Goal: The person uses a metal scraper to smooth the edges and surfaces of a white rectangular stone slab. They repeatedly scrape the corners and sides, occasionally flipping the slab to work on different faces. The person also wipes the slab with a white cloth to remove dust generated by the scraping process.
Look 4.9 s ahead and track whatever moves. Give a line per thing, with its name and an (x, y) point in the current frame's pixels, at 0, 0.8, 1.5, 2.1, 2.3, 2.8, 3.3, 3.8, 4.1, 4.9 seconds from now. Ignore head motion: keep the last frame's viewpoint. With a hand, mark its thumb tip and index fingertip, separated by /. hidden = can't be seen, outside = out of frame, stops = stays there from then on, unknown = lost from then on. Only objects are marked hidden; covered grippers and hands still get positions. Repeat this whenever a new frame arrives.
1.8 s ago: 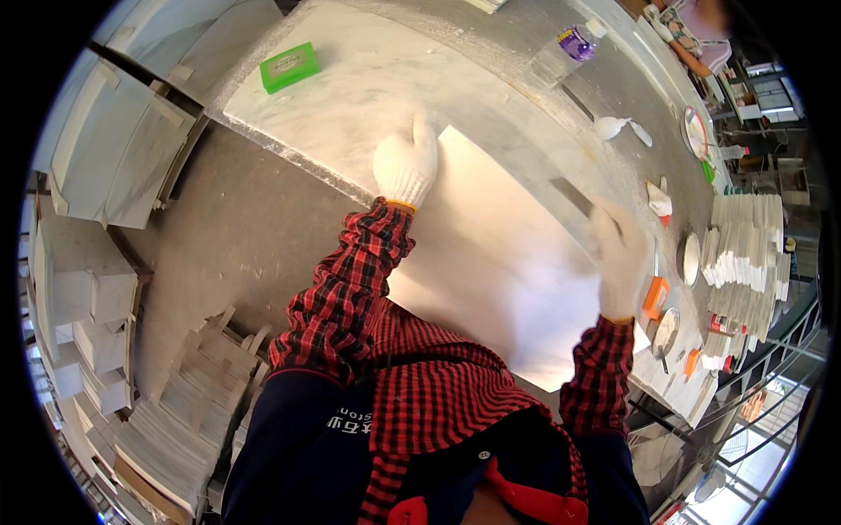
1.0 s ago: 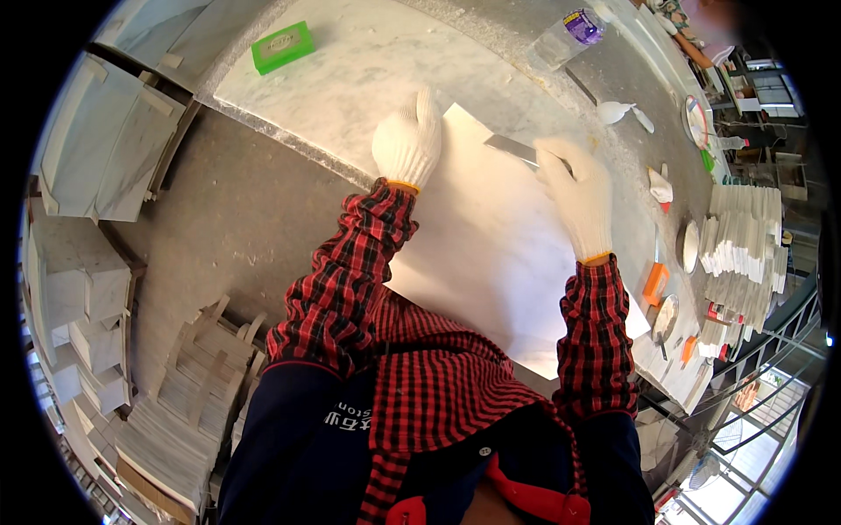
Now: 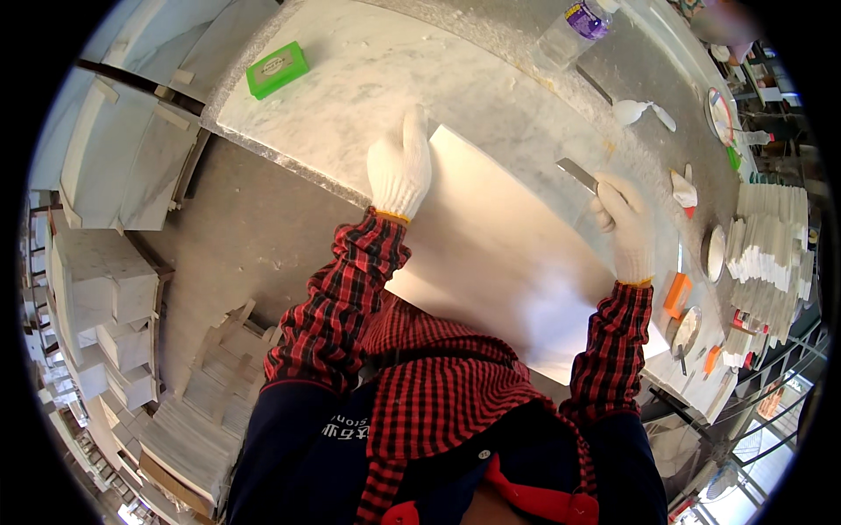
white rectangular stone slab: (506, 256) (502, 256) (499, 241) (500, 239) (499, 240) (499, 243) (500, 242) (502, 246) (500, 248) (517, 260)
flat metal scraper blade: (581, 176) (503, 131) (426, 130) (457, 156) (486, 166) (440, 142) (464, 149) (527, 183) (561, 170) (528, 187)
left hand: (415, 110)/(417, 133) (413, 111)/(419, 146) (410, 118)/(425, 132) (414, 118)/(424, 136) (415, 118)/(423, 136) (411, 116)/(422, 136) (413, 116)/(424, 136) (411, 117)/(418, 139) (411, 114)/(418, 139) (416, 106)/(424, 117)
right hand: (606, 188)/(595, 180) (536, 135)/(519, 136) (457, 122)/(438, 124) (484, 147)/(466, 148) (509, 163)/(491, 162) (473, 136)/(456, 136) (494, 145)/(475, 142) (552, 175)/(532, 170) (595, 185)/(580, 175) (516, 227)/(540, 189)

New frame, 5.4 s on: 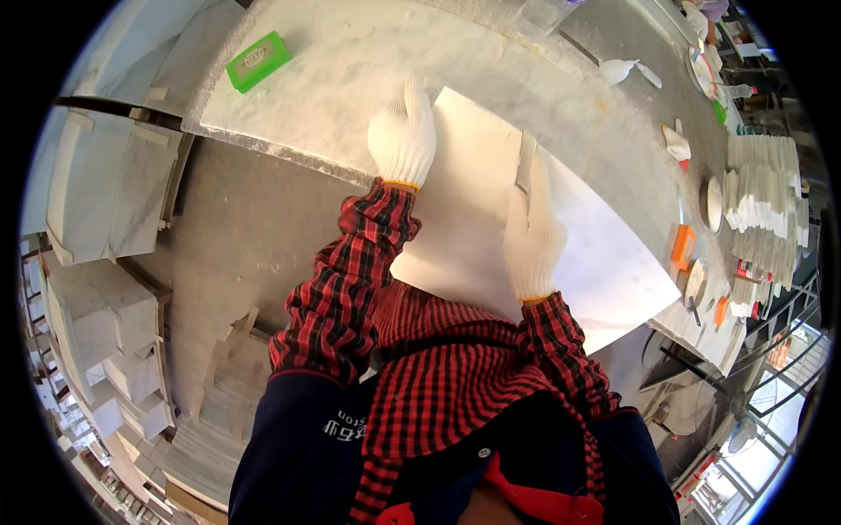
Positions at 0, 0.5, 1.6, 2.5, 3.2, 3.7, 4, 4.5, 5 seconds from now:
flat metal scraper blade: (526, 161) (493, 166) (508, 153) (500, 148) (497, 141) (505, 156) (468, 134) (497, 141) (463, 155)
left hand: (422, 80)/(419, 101) (422, 80)/(417, 102) (411, 77)/(418, 105) (412, 78)/(419, 115) (411, 81)/(422, 108) (401, 76)/(416, 112) (399, 79)/(419, 111) (392, 80)/(423, 96) (389, 78)/(420, 98)
right hand: (514, 197)/(535, 161) (487, 205)/(503, 166) (506, 190)/(523, 151) (491, 183)/(508, 146) (492, 181)/(506, 140) (504, 196)/(513, 153) (471, 180)/(475, 137) (493, 183)/(510, 140) (475, 193)/(480, 150)

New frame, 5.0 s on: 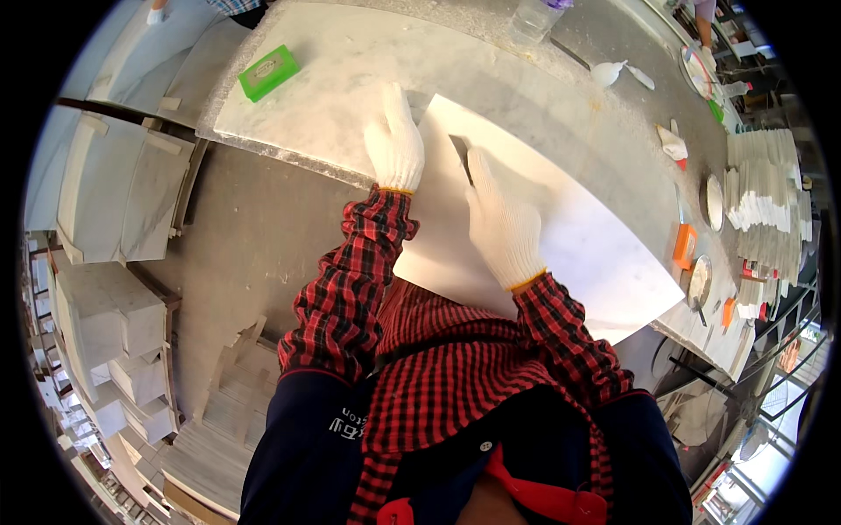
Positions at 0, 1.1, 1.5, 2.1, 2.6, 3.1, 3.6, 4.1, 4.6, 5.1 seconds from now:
flat metal scraper blade: (463, 157) (466, 142) (466, 124) (469, 133) (473, 137) (460, 136) (462, 136) (447, 145) (466, 174) (537, 135)
right hand: (474, 194)/(478, 152) (482, 184)/(482, 137) (482, 176)/(475, 132) (491, 182)/(480, 135) (486, 178)/(485, 136) (473, 181)/(471, 142) (478, 177)/(476, 134) (472, 185)/(461, 144) (490, 204)/(477, 168) (567, 152)/(545, 143)

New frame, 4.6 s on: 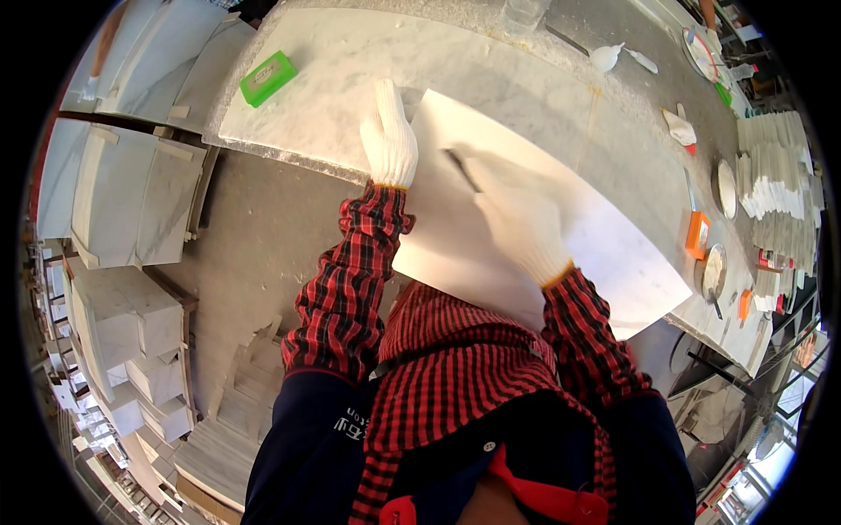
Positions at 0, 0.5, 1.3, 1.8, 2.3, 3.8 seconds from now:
white rectangular stone slab: (526, 220) (516, 213) (507, 199) (509, 199) (502, 193) (515, 210)
flat metal scraper blade: (460, 167) (529, 122) (480, 111) (528, 141) (458, 100) (529, 128)
left hand: (383, 85)/(415, 103) (394, 90)/(417, 117) (383, 94)/(413, 114) (384, 95)/(414, 114) (385, 94)/(417, 114) (473, 130)/(429, 79)
right hand: (487, 196)/(471, 160) (560, 138)/(538, 130) (505, 117)/(490, 127) (555, 156)/(536, 168) (480, 106)/(466, 113) (550, 158)/(541, 144)

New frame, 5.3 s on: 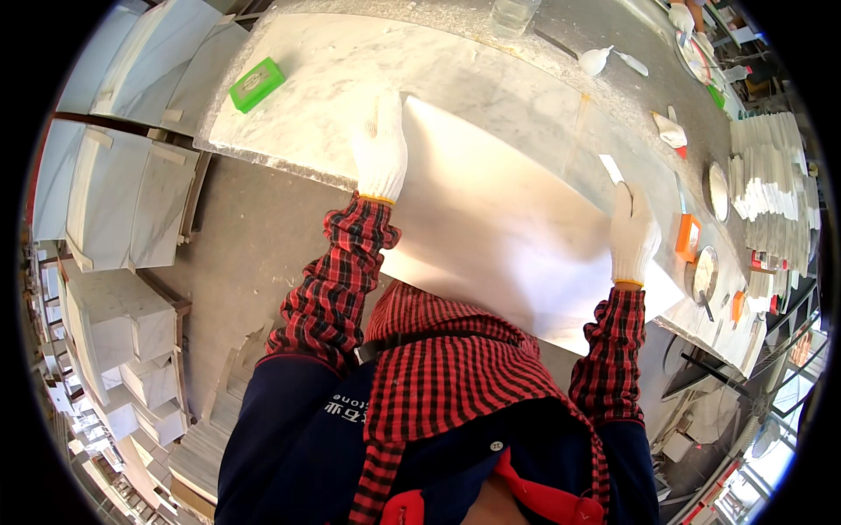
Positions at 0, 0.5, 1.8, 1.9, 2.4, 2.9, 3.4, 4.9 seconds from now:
white rectangular stone slab: (513, 230) (503, 227) (524, 251) (530, 252) (530, 251) (524, 251) (498, 227) hidden
flat metal scraper blade: (614, 172) (606, 167) (692, 223) (708, 244) (697, 274) (707, 273) (599, 122) (471, 123)
left hand: (389, 95)/(403, 99) (394, 101)/(399, 102) (367, 82)/(386, 93) (370, 81)/(389, 92) (369, 80)/(388, 93) (363, 88)/(380, 95) (363, 83)/(400, 96) unknown
right hand: (623, 188)/(624, 185) (619, 183)/(617, 185) (692, 248)/(692, 245) (703, 261)/(701, 257) (703, 282)/(699, 281) (710, 280)/(706, 274) (625, 147)/(612, 142) (505, 131)/(496, 125)

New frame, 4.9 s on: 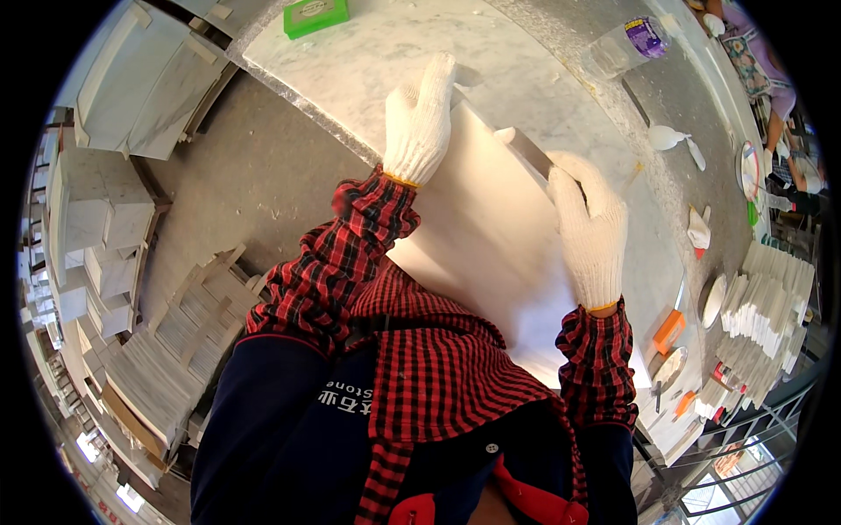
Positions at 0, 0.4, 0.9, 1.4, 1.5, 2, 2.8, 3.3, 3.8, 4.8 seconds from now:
white rectangular stone slab: hidden (494, 237) (491, 237) (490, 238) (491, 237) (491, 238) (499, 247) (508, 257) (499, 257) (499, 253)
flat metal scraper blade: (530, 151) (526, 148) (522, 144) (520, 143) (522, 143) (518, 144) (575, 150) (582, 186) (501, 123) (547, 192)
right hand: (561, 177)/(553, 164) (556, 172)/(549, 160) (554, 168)/(547, 156) (554, 169)/(546, 155) (554, 169)/(546, 156) (552, 169)/(547, 154) (599, 184)/(598, 167) (600, 213)/(595, 207) (537, 133)/(512, 128) (585, 205)/(564, 196)

